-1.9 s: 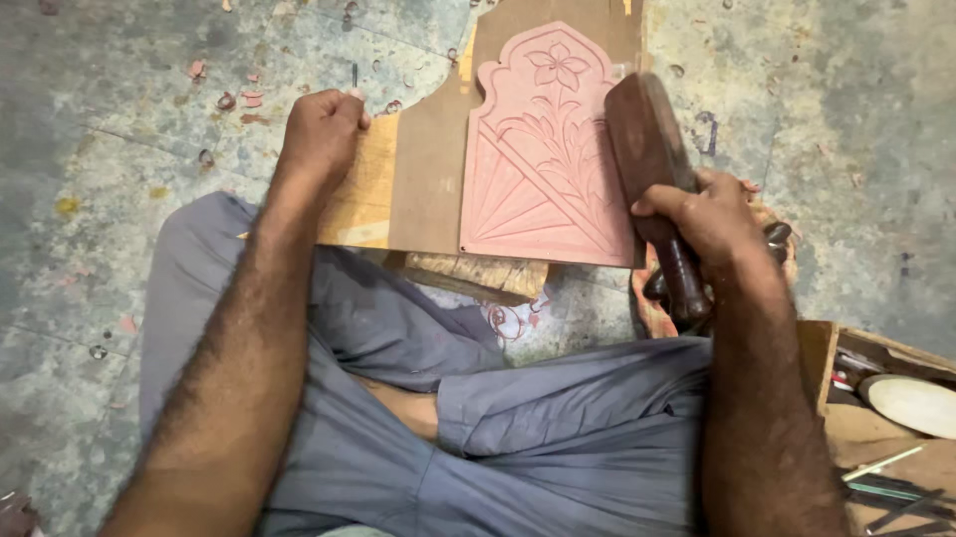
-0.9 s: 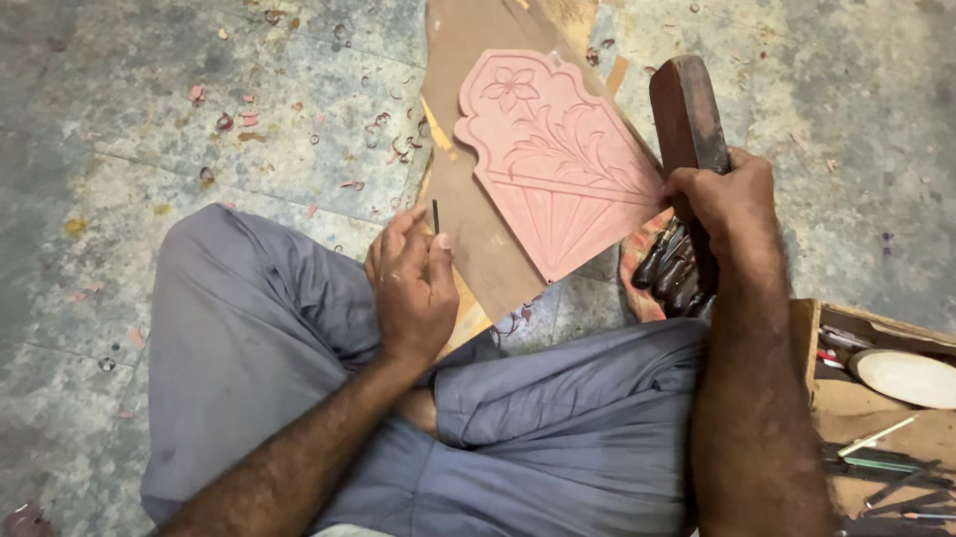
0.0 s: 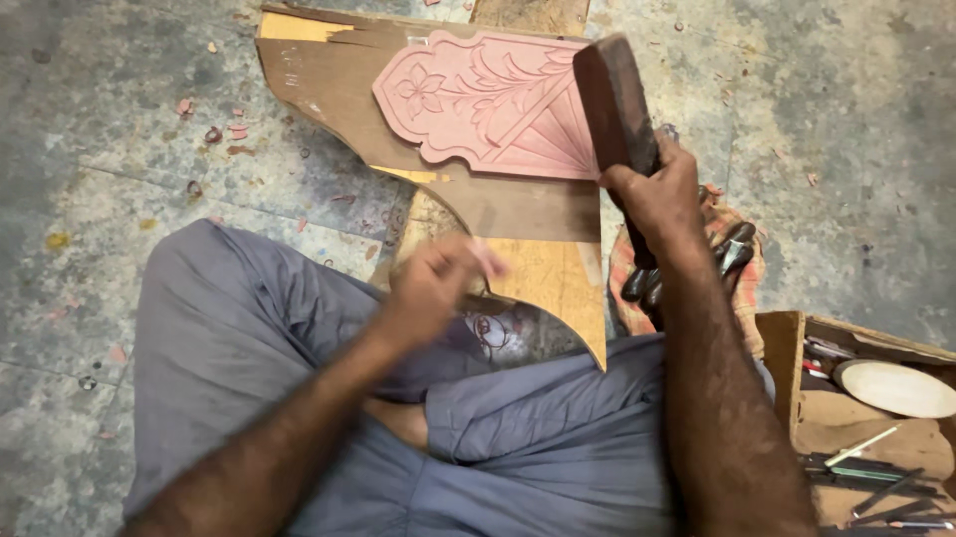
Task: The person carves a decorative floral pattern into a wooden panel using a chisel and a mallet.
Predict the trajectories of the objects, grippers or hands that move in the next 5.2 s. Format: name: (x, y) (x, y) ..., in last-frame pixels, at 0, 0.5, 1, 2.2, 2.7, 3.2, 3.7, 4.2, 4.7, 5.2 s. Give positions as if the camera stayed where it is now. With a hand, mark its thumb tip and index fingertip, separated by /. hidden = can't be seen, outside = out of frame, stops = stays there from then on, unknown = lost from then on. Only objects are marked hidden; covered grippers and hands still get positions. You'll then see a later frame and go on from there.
pink carved panel mounted on plywood board: (481, 142) (477, 140) (452, 150) (404, 207) stops
thin metal chisel: (481, 251) (348, 131) (233, 28) (491, 24) (492, 22) (497, 27) (498, 28) (498, 30) (495, 43) (463, 63)
dark wooden mallet: (627, 145) (595, 159) (583, 145) (642, 13) outside outside outside (634, 6) (625, 36) (629, 42)
left hand: (477, 254)/(486, 276) outside/(308, 16) (230, 36)/(224, 48) (490, 41)/(497, 36) (488, 37)/(500, 20) (493, 51)/(501, 35) (487, 53)/(496, 41) (492, 59)/(495, 50) (482, 68)/(489, 61) (467, 94)/(470, 80)
right hand: (607, 175)/(620, 147) (573, 188)/(589, 160) (568, 176)/(583, 145) (640, 52)/outside (634, 20)/outside (637, 17)/outside (634, 26)/outside (642, 42)/outside (628, 75)/outside (630, 74)/(632, 1)

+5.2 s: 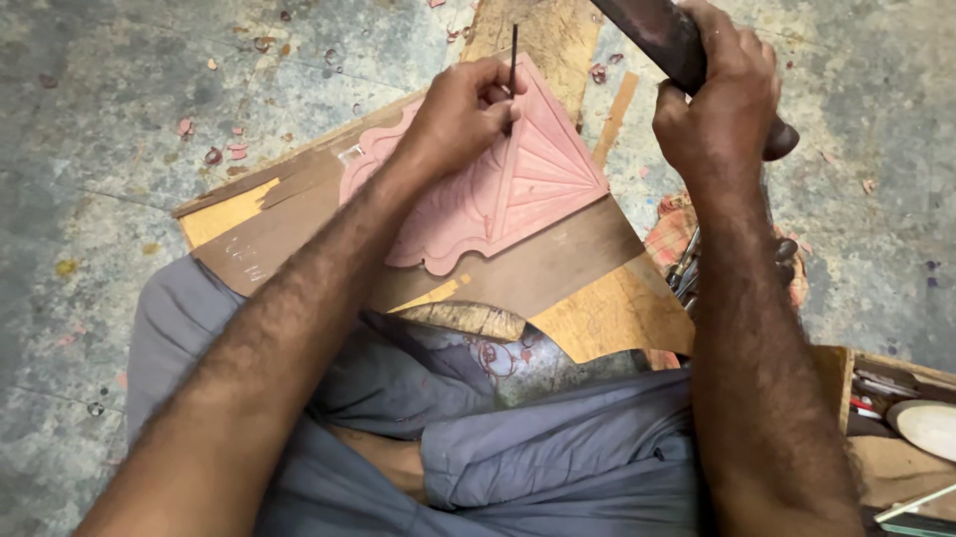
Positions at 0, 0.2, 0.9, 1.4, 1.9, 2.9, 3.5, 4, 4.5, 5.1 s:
thin metal chisel: (512, 79) (518, 70) (532, 78) (538, 84) (536, 85) (530, 103) (529, 114) (496, 154) (488, 97) (509, 114)
dark wooden mallet: (683, 57) (684, 57) (691, 55) (670, 68) (671, 100) (652, 95) (649, 112) (666, 106) (674, 103) (662, 98)
left hand: (515, 109)/(518, 95) (518, 97)/(522, 89) (521, 106)/(532, 95) (526, 113)/(536, 104) (519, 107)/(534, 105) (517, 123)/(530, 121) (527, 133)/(527, 124) (501, 177)/(502, 176) (497, 122)/(497, 117) (505, 139)/(510, 133)
right hand: (682, 88)/(688, 16) (676, 92)/(687, 20) (686, 88)/(696, 3) (681, 106)/(670, 36) (675, 128)/(653, 70) (667, 126)/(653, 57) (664, 150)/(655, 74) (661, 138)/(673, 70) (658, 132)/(678, 75) (656, 123)/(666, 65)

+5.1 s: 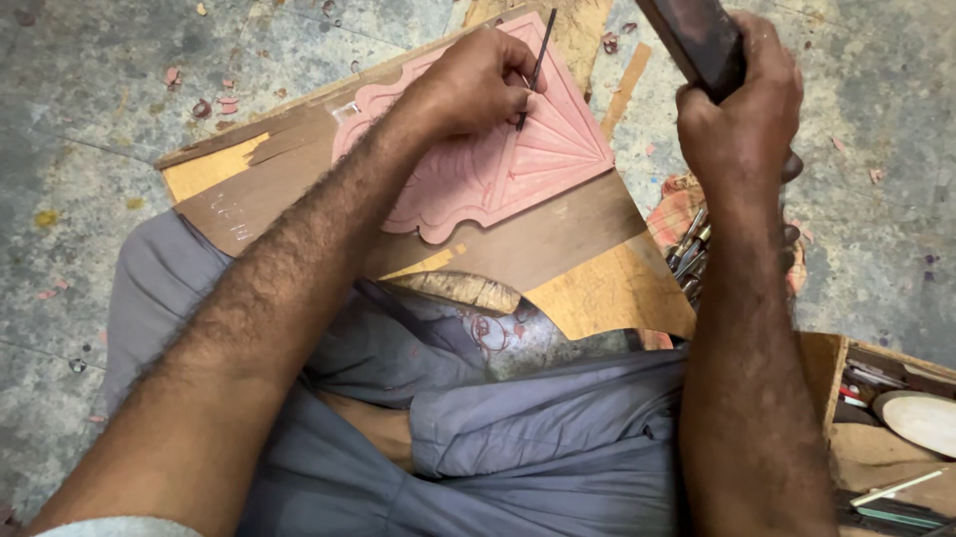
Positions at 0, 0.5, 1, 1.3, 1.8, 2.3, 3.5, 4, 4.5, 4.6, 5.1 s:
thin metal chisel: (536, 70) (543, 77) (544, 81) (545, 83) (545, 93) (521, 128) (545, 105) (550, 105) (546, 111) stops
dark wooden mallet: (713, 63) (685, 61) (687, 66) (686, 67) (680, 82) (689, 121) (709, 109) (683, 113) (674, 113) (678, 109) (682, 111)
left hand: (530, 99)/(536, 92) (530, 106)/(536, 101) (534, 111)/(535, 106) (532, 115)/(536, 106) (539, 115)/(544, 100) (523, 151)/(522, 141) (538, 133)/(543, 127) (540, 134)/(544, 127) (534, 139)/(531, 139) stops
right hand: (702, 91)/(724, 23) (695, 101)/(695, 21) (681, 103)/(701, 17) (682, 104)/(703, 20) (690, 125)/(678, 49) (689, 159)/(692, 88) (691, 133)/(709, 75) (679, 145)/(696, 70) (674, 149)/(682, 77) (679, 147)/(690, 75) (666, 136)/(691, 62)

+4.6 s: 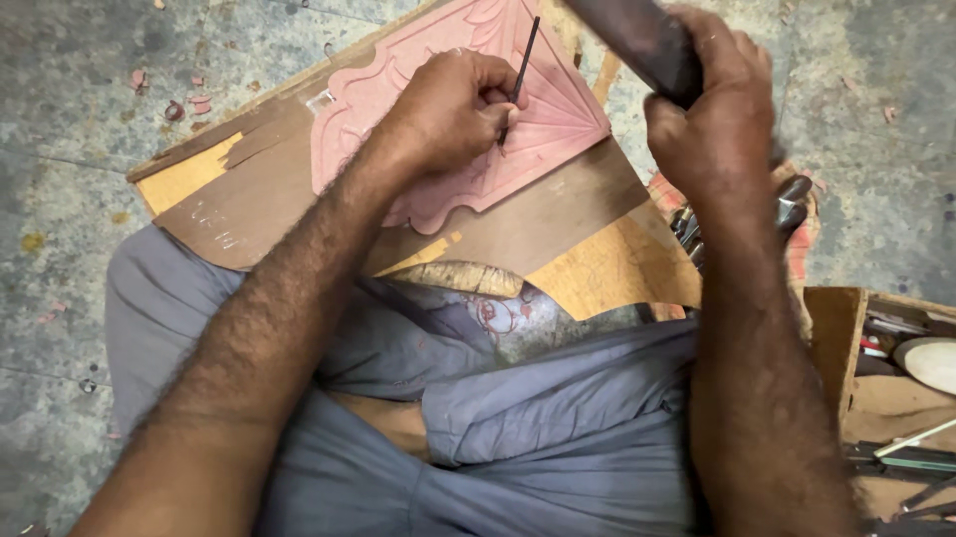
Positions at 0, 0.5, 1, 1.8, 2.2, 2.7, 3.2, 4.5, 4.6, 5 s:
thin metal chisel: (520, 81) (520, 84) (514, 87) (496, 170) (531, 156) (517, 96) (528, 111) (525, 122) (522, 129) (498, 86)
dark wooden mallet: (669, 63) (673, 65) (663, 66) (697, 83) (732, 92) (718, 101) (697, 93) (663, 91) (660, 103) (698, 78)
left hand: (512, 112)/(512, 111) (508, 116)/(515, 112) (510, 117)/(514, 109) (505, 191)/(511, 195) (540, 174)/(525, 198) (521, 138)/(526, 122) (528, 146)/(533, 135) (517, 159)/(522, 158) (515, 163)/(517, 157) (504, 116)/(514, 106)
right hand: (673, 106)/(681, 22) (657, 96)/(681, 7) (646, 96)/(671, 12) (684, 119)/(702, 48) (696, 118)/(726, 80) (678, 125)/(702, 64) (667, 115)/(692, 39) (644, 117)/(657, 42) (651, 130)/(647, 54) (674, 111)/(692, 34)

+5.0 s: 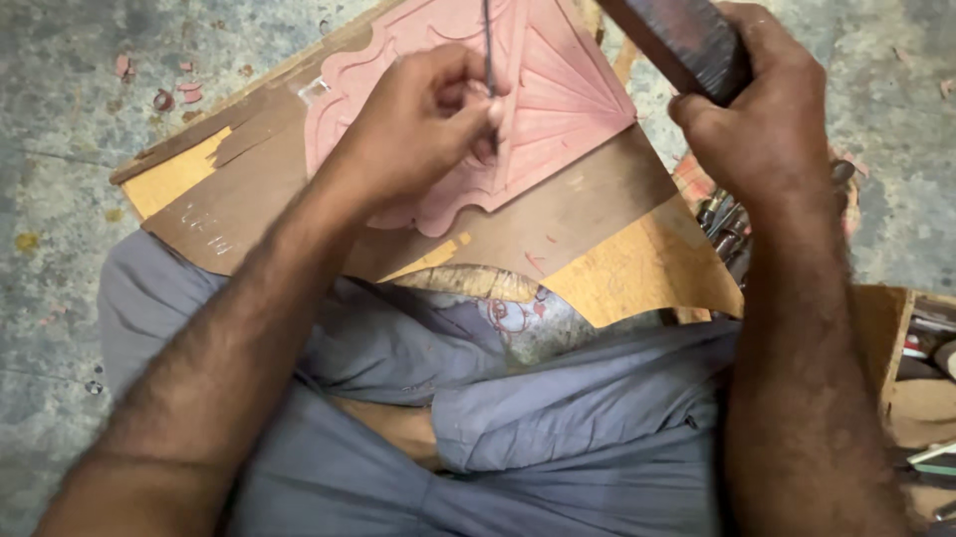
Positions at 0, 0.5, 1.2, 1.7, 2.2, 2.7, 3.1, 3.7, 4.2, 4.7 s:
thin metal chisel: (490, 75) (533, 72) (542, 75) (529, 105) (533, 11) (539, 18) (539, 26) (526, 19) outside outside
dark wooden mallet: (708, 63) (727, 53) (723, 50) (697, 55) outside outside outside outside outside outside
left hand: (498, 107)/(508, 96) (523, 101)/(534, 103) (528, 108)/(538, 111) (522, 135)/(527, 146) (532, 39)/(533, 33) (533, 52)/(539, 49) (529, 63)/(536, 65) (516, 61)/(530, 50) (527, 32)/(534, 25) outside
right hand: (682, 99)/(702, 14) (687, 84)/outside (690, 84)/(716, 6) (703, 92)/(692, 10) outside (695, 9)/outside (697, 19)/outside (687, 29)/outside outside outside

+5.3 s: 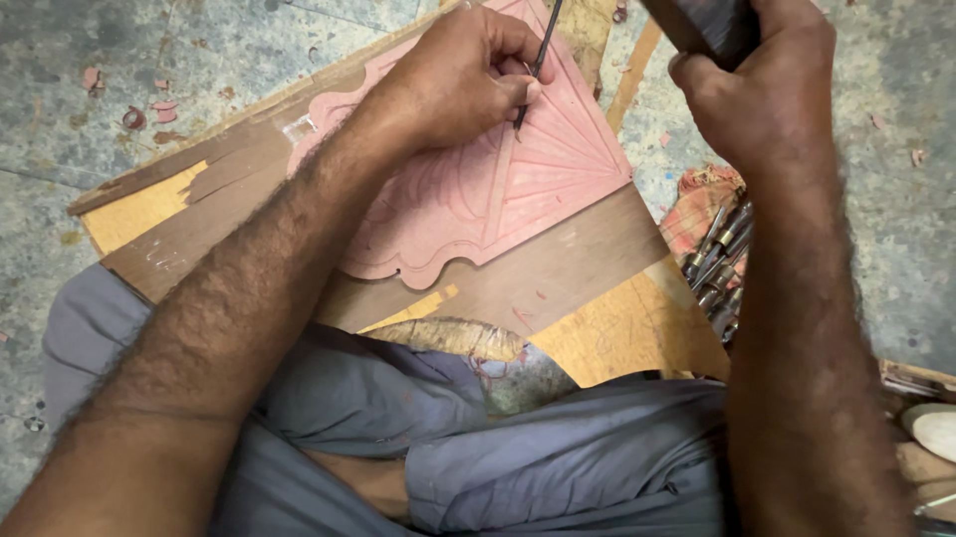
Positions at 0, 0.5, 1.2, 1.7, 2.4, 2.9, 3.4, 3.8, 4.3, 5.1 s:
thin metal chisel: (539, 61) (540, 64) (532, 25) (527, 14) (538, 9) (539, 12) (540, 13) (536, 22) (524, 27) outside
dark wooden mallet: (720, 30) (720, 33) (712, 22) outside outside outside outside outside outside outside
left hand: (526, 84)/(538, 86) (533, 92)/(537, 94) (536, 51)/(547, 42) (531, 41)/(536, 38) (529, 40)/(541, 41) (532, 41)/(542, 41) (531, 51)/(528, 63) (527, 58)/(530, 62) (523, 75)/(524, 79) outside
right hand: (687, 64)/outside (685, 62)/outside (682, 58)/outside (699, 8)/outside (689, 11)/outside outside (677, 7)/outside outside (676, 7)/outside outside

